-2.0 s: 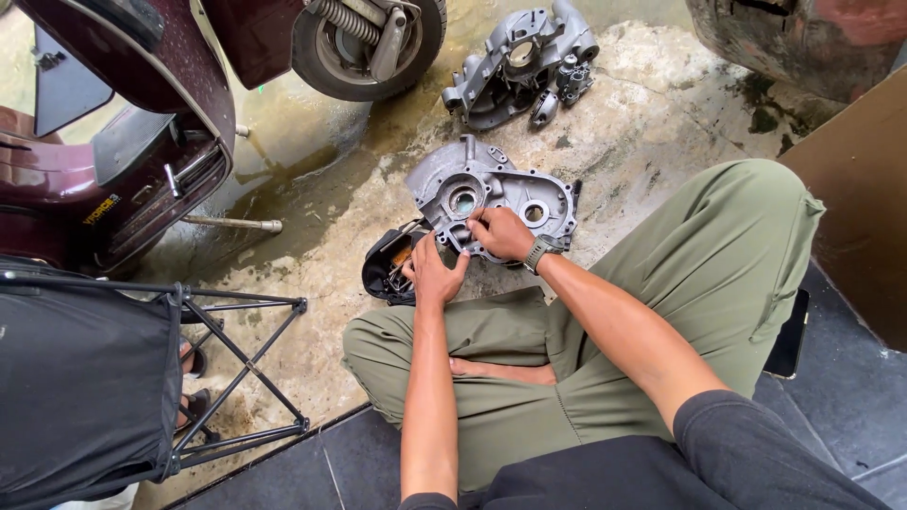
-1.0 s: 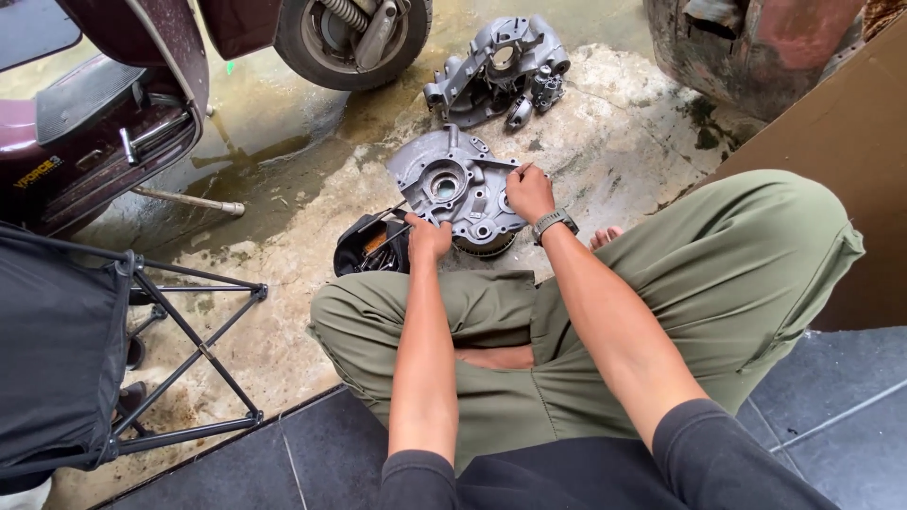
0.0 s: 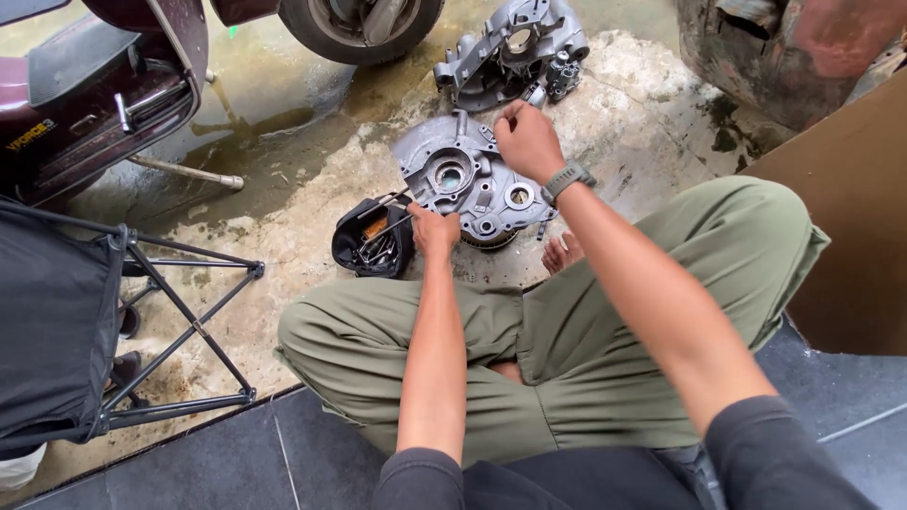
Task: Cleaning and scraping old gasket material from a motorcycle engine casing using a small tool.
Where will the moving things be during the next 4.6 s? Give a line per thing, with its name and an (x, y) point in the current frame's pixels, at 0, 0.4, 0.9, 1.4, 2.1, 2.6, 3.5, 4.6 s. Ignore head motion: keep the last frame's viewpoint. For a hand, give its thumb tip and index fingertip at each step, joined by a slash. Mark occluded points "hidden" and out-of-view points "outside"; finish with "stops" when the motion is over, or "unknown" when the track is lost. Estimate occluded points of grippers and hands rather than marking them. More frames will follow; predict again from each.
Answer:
silver engine casing half: (466, 176) (460, 167) (451, 163) (451, 163) (442, 160) (447, 161) (449, 163) (453, 170)
left hand: (447, 218)/(414, 205) (442, 217)/(414, 206) (422, 188)/(397, 201) (403, 182)/(389, 195) (399, 172)/(384, 188) (428, 162)/(388, 180) (470, 177)/(434, 159) (483, 205)/(447, 171)
right hand: (503, 124)/(499, 129) (519, 144)/(519, 147) (520, 154)/(519, 156) (517, 162)/(514, 167) (498, 192)/(495, 192) (496, 199)/(497, 199) (502, 202)/(501, 202) (503, 207)/(506, 211)

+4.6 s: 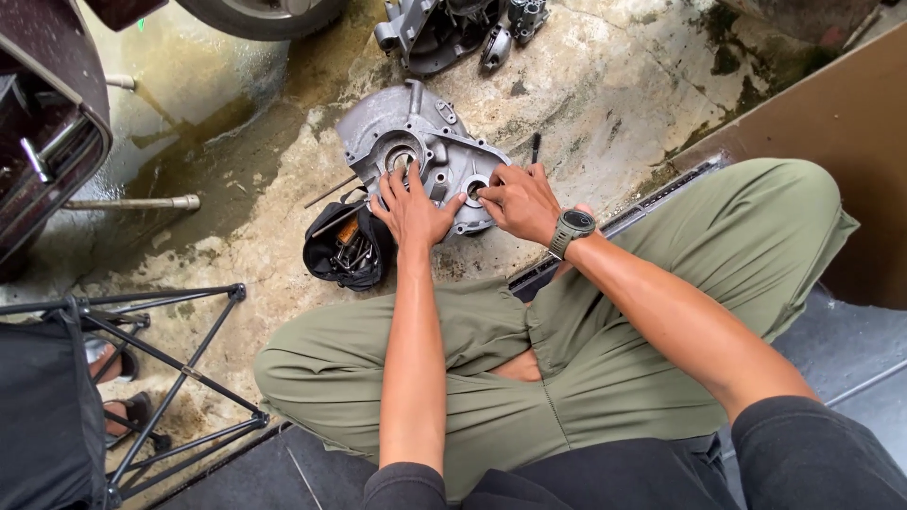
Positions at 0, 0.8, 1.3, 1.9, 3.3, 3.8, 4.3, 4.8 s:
right hand: (485, 201)/(488, 204) (487, 190)/(488, 187) (479, 184)/(479, 183) (480, 192)/(483, 195) (482, 188)/(482, 189) (482, 190)/(484, 193) (481, 192)/(483, 195) (485, 185)/(487, 187)

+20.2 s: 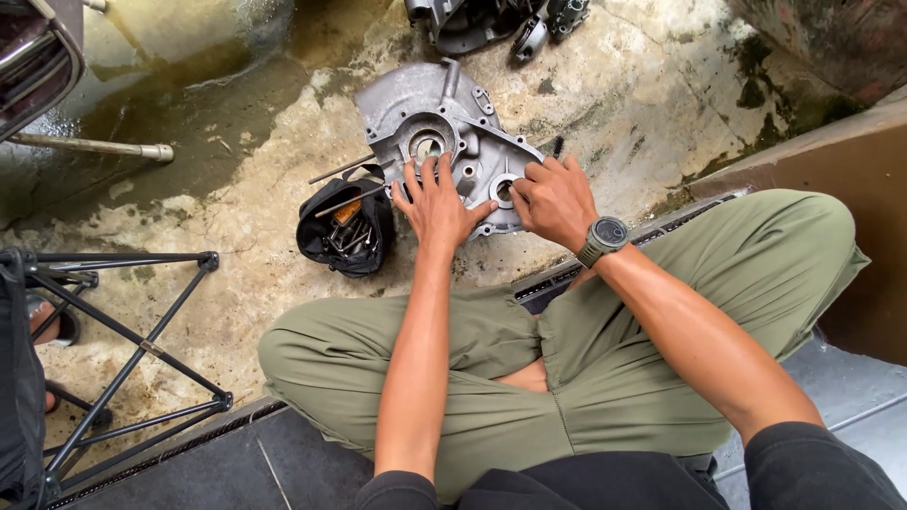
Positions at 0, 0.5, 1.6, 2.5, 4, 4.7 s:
silver engine casing half: (448, 147) (449, 150) (452, 158) (452, 177) (451, 158) (450, 156)
thin metal scraping tool: (510, 188) (511, 189) (511, 198) hidden (512, 189) (530, 173)
left hand: (490, 206)/(448, 157) (490, 206)/(449, 159) (496, 210)/(453, 160) (501, 226)/(452, 177) (497, 211)/(452, 167) (482, 204)/(457, 167)

